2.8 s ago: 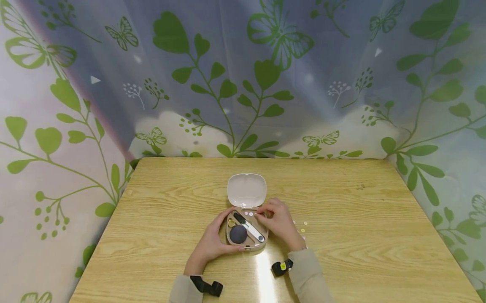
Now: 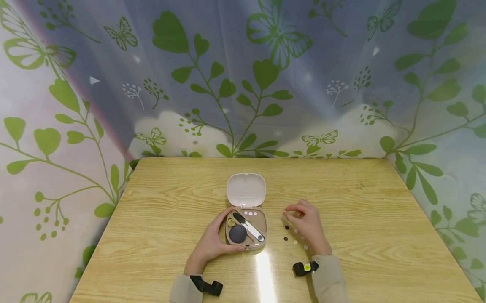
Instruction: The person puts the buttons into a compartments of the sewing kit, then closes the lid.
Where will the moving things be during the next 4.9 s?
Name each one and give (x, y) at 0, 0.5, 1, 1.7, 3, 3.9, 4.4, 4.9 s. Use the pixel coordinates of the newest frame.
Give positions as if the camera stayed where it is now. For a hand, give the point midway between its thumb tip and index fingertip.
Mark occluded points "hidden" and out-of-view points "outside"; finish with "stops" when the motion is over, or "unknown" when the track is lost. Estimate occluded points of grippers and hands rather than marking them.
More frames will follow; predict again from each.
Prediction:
pale pink button: hidden hidden (292, 222) (293, 221) (290, 215) (283, 209) (274, 208) (264, 210)
right hand: (283, 209) (289, 214) (291, 218) (291, 219) (289, 213) (282, 208) (274, 207) (264, 209)

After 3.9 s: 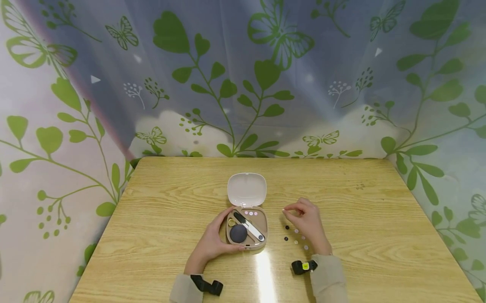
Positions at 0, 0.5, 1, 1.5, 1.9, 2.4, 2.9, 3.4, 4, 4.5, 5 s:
pale pink button: (283, 210) (275, 208) (265, 210) (259, 214) stops
right hand: (283, 208) (274, 207) (264, 209) (260, 213) (259, 213) (259, 212) (259, 212) (263, 211) (278, 211) (292, 212) (300, 214)

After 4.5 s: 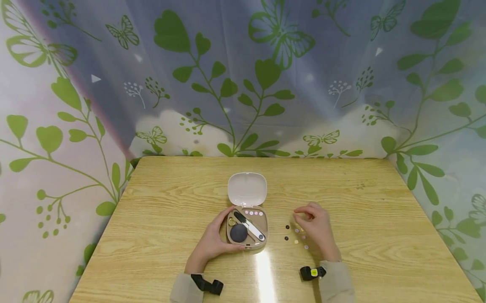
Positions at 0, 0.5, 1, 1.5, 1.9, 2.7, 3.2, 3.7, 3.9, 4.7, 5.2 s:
pale yellow button: hidden hidden (305, 221) (306, 221) (305, 222) (305, 222) (304, 221) (302, 218) (300, 215) (292, 211) (285, 209)
right hand: (292, 211) (300, 213) (304, 217) (303, 219) (303, 219) (303, 220) (303, 218) (301, 216) (299, 214) (291, 209) (284, 208)

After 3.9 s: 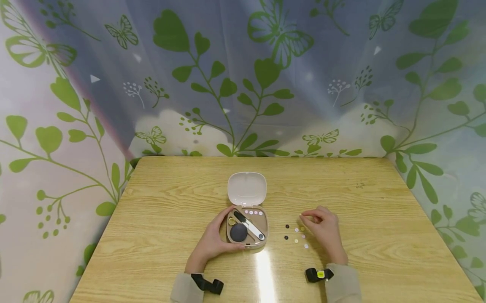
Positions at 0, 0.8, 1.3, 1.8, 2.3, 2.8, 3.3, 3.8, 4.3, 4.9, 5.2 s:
pale yellow button: (300, 215) (292, 210) (285, 208) (276, 208) (268, 209) (259, 212) (255, 216) stops
right hand: (299, 214) (291, 209) (284, 207) (276, 207) (268, 207) (260, 210) (255, 213) (253, 214) (253, 214) (258, 211) (265, 209)

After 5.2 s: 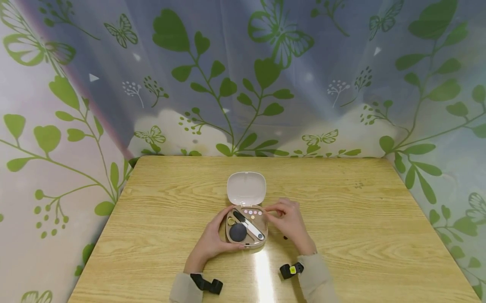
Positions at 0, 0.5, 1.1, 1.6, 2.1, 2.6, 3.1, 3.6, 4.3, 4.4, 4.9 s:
bright yellow button: (302, 229) (302, 229) (302, 229) (302, 229) (302, 229) (302, 227) (302, 227) (301, 227) (297, 221) (296, 220) (291, 216)
right hand: (264, 209) (279, 210) (294, 214) (299, 219) (300, 222) (300, 224) (299, 225) (299, 224) (296, 219) (295, 219) (291, 215)

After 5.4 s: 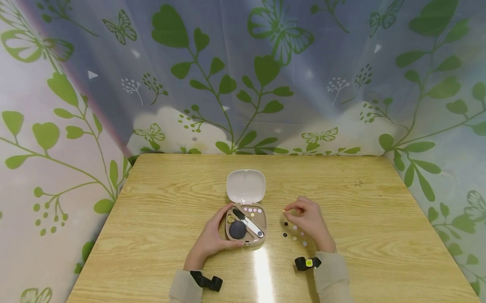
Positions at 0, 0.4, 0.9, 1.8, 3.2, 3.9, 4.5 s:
bright yellow button: (284, 210) (279, 209) (273, 208) (260, 211) (256, 214) stops
right hand: (284, 209) (278, 207) (273, 206) (259, 210) (255, 212) (262, 210) (272, 210)

